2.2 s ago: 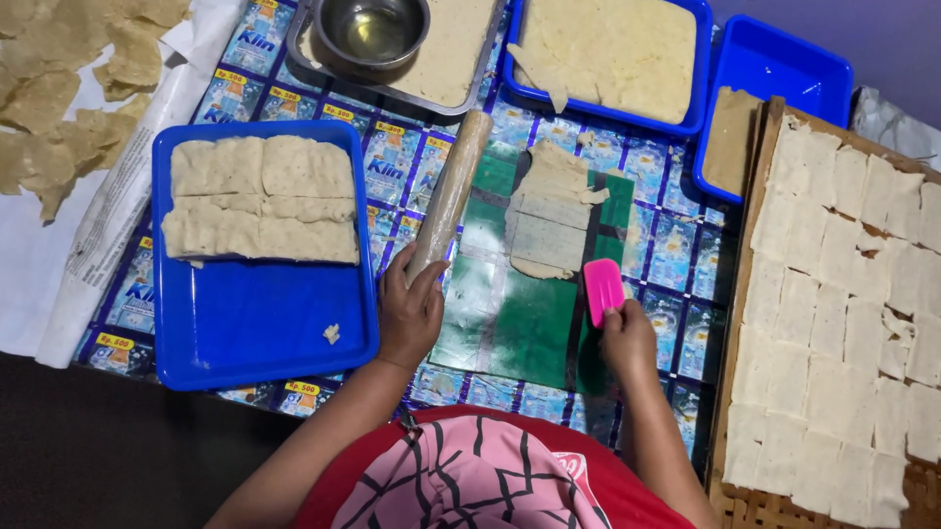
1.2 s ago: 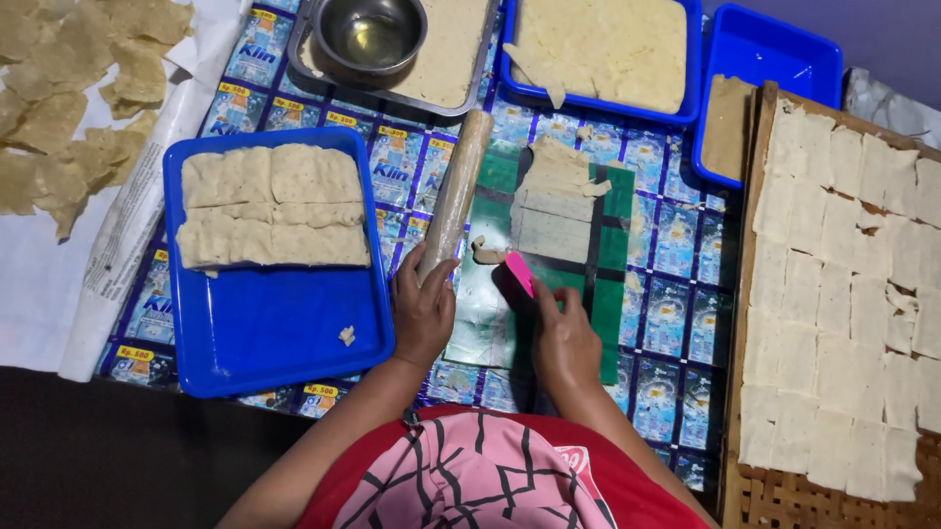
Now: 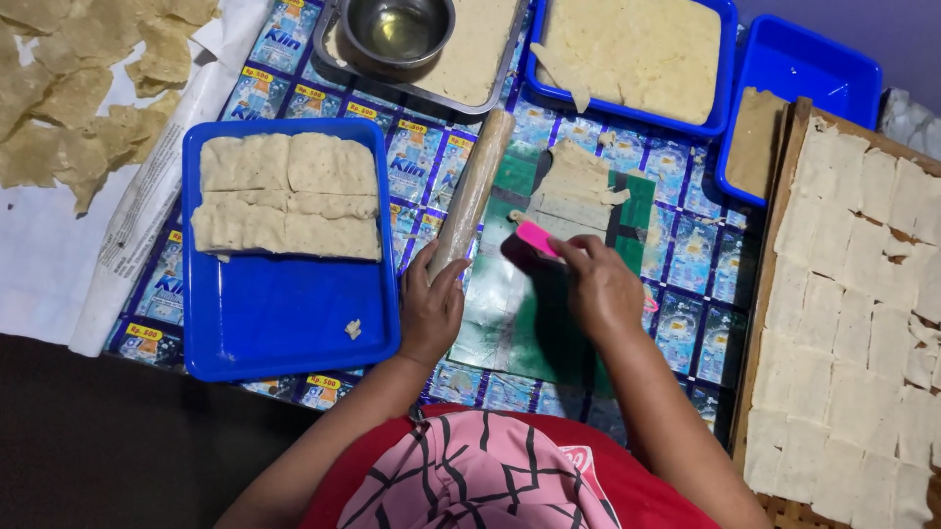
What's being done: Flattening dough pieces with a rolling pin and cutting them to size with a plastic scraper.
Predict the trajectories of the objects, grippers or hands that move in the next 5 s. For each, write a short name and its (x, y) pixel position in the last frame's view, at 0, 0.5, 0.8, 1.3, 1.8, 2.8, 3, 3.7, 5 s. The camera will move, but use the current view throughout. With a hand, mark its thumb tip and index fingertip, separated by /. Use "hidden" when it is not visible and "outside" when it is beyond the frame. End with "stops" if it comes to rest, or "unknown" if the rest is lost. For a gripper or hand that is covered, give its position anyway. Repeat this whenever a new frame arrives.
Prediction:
pink plastic scraper: (559, 253) (577, 249) (547, 273) (544, 289) (539, 286) (554, 258) (535, 288) (559, 250) (573, 233)
small dough scrap: (519, 219) (532, 232) (513, 237) (508, 245) (507, 247) (507, 247) (507, 247) (520, 213) (542, 199)
right hand: (577, 264)/(551, 250) (587, 269)/(577, 243) (563, 310)/(548, 273) (555, 319)/(554, 297) (536, 296)/(550, 297) (560, 286)/(564, 270) (554, 300)/(547, 286) (572, 261)/(570, 257) (589, 241)/(587, 240)

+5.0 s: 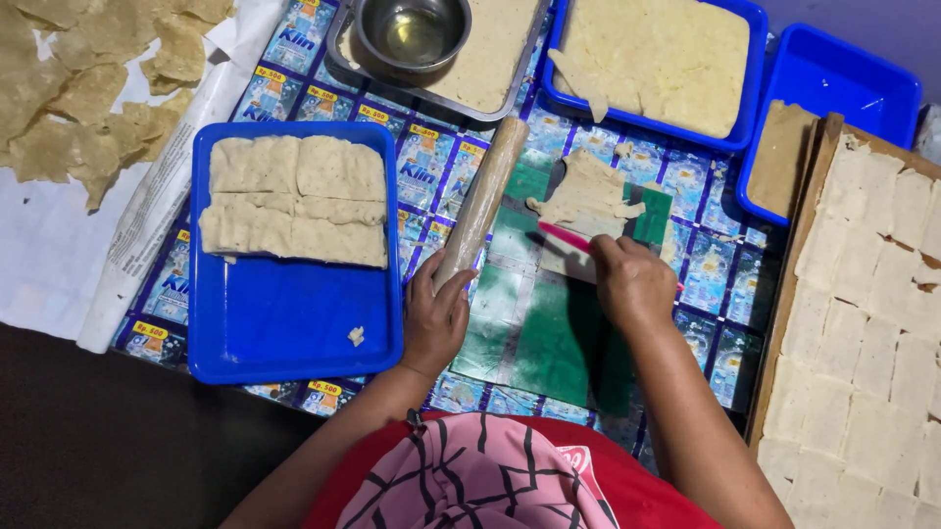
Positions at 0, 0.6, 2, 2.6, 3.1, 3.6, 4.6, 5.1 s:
pink plastic scraper: (585, 245) (671, 265) (628, 293) (646, 323) stops
cut dough rectangle: (568, 256) (568, 256) (602, 266) (612, 290) (702, 402) outside outside outside
left hand: (465, 292)/(478, 272) (463, 292)/(478, 272) (600, 250)/(593, 248) (584, 266)/(586, 253) (650, 371)/(649, 324) (625, 381)/(637, 356) (603, 372)/(613, 348) (563, 360)/(579, 340)
right hand: (601, 254)/(599, 253) (660, 275)/(667, 278) (620, 324)/(640, 308) (618, 308)/(601, 301) (746, 384)/(687, 362) outside outside (711, 415)/(710, 397)

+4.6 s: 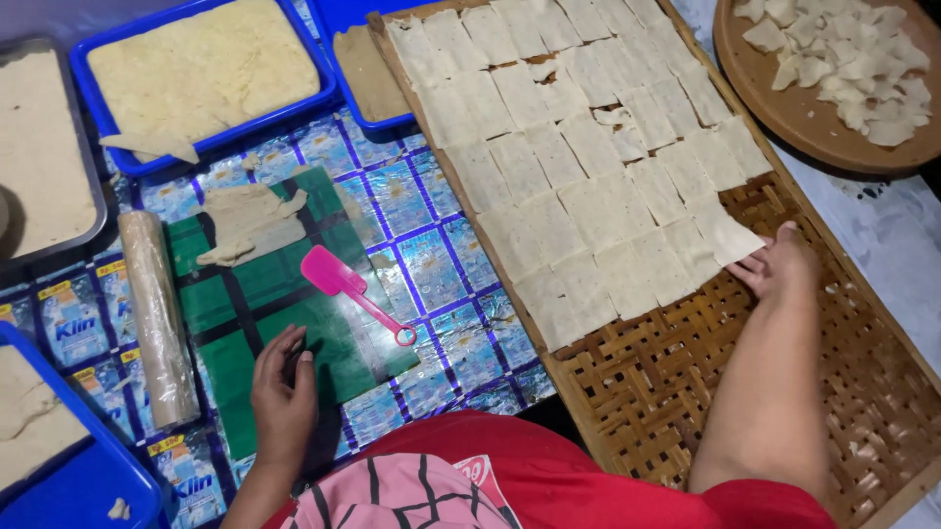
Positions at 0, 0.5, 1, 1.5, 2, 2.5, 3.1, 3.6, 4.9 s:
wooden rolling pin: (157, 317) (157, 317) (157, 317) (157, 317) (157, 317) (167, 298) (195, 285) (269, 225) (274, 261)
pink plastic scraper: (354, 292) (354, 292) (319, 306) (256, 260) (334, 180) (246, 191) (386, 211) hidden (402, 230)
flattened dough sheet: (251, 223) (251, 223) (251, 223) (251, 223) (251, 223) (220, 221) (148, 248) stops
cut dough rectangle: (728, 234) (705, 255) hidden hidden hidden hidden hidden hidden hidden
left hand: (308, 359)/(302, 334) (261, 381)/(252, 356) (212, 404)/(192, 371) (179, 412)/(168, 377) (190, 410)/(168, 369) (182, 391)/(157, 351) (171, 361)/(122, 327) (204, 256)/(180, 222) (201, 245)/(183, 212)
right hand: (795, 224)/(764, 243) (426, 314)/(418, 302) (347, 340)/(328, 305) (273, 275)/(271, 254) (347, 180)/(358, 178) (268, 190)/(262, 190) (404, 229)/(400, 204) (277, 171)/(304, 175) (306, 270)/(288, 226)

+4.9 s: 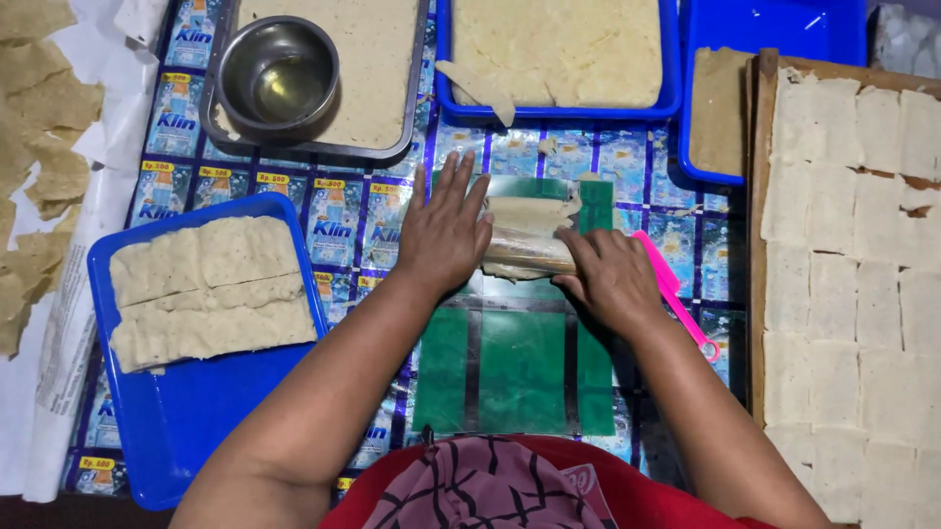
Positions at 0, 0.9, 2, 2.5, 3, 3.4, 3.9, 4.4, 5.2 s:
wooden rolling pin: (518, 247) (526, 252) (519, 252) (515, 278) (517, 312) (519, 255) (518, 291) (513, 308) (539, 257)
left hand: (489, 217)/(486, 176) (610, 197)/(600, 156) (464, 190)/(456, 142) (463, 249)/(451, 205) (472, 334)/(456, 283) (468, 202)/(452, 156) (471, 299)/(461, 256) (482, 337)/(464, 286) (506, 266)/(486, 216)
right hand: (557, 280)/(562, 230) (560, 337)/(586, 292) (569, 204)/(590, 168) (562, 251)/(576, 208) (554, 338)/(587, 287) (564, 209)/(579, 167) (560, 291)/(572, 246) (550, 335)/(589, 288) (654, 238)/(660, 230)

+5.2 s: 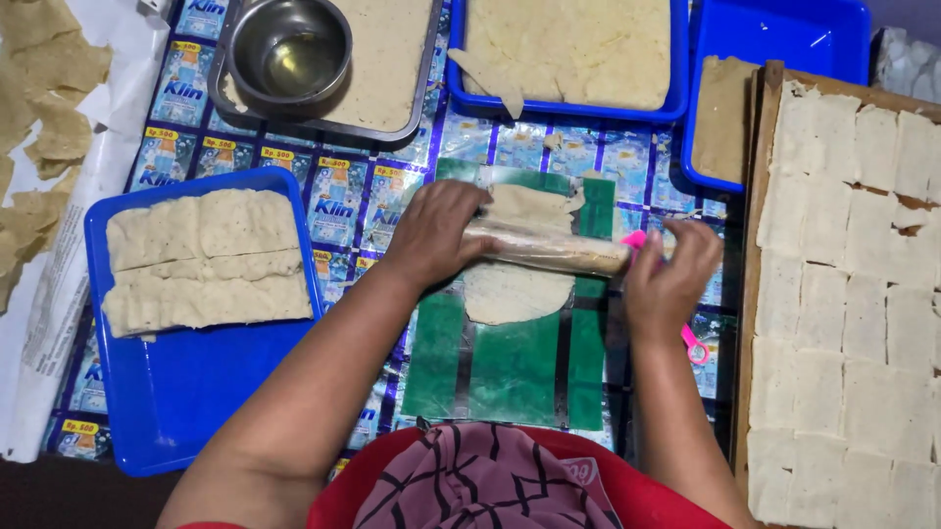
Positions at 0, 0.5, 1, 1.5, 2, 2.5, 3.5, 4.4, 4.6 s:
wooden rolling pin: (535, 245) (477, 217) (407, 261) (414, 258) stops
pink plastic scraper: (662, 287) (659, 317) (597, 364) (573, 369) (574, 330) (589, 272) (642, 290) (537, 298) (542, 370)
left hand: (503, 250)/(487, 198) (450, 293)/(428, 241) (407, 347)/(407, 313) (410, 381)/(425, 352) (407, 377)/(426, 350) stops
right hand: (652, 234)/(658, 226) (645, 340)/(663, 327) (587, 388)/(589, 382) (567, 394)/(571, 410) (568, 343)/(570, 363) (587, 281)/(588, 298) (651, 296)/(653, 299) (540, 315)/(549, 308) (534, 393)/(552, 396)

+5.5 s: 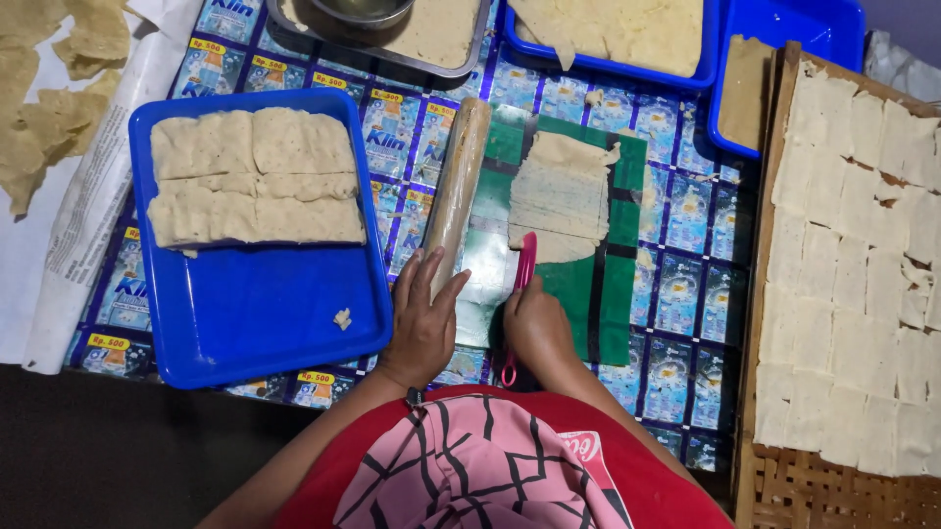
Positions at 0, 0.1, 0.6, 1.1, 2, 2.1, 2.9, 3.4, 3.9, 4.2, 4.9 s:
pink plastic scraper: (520, 291) (522, 282) (530, 223) (668, 222) (643, 198) (628, 195) (666, 273) (652, 217) (651, 256) (601, 286) (574, 294)
right hand: (517, 295)/(523, 301) (519, 283)/(525, 290) (528, 221)/(535, 228) (679, 231)/(669, 220) (647, 204)/(639, 194) (631, 200)/(624, 191) (664, 281)/(647, 264) (643, 220)/(631, 210) (644, 260)/(652, 273) (599, 291)/(607, 303) (568, 304)/(579, 307)

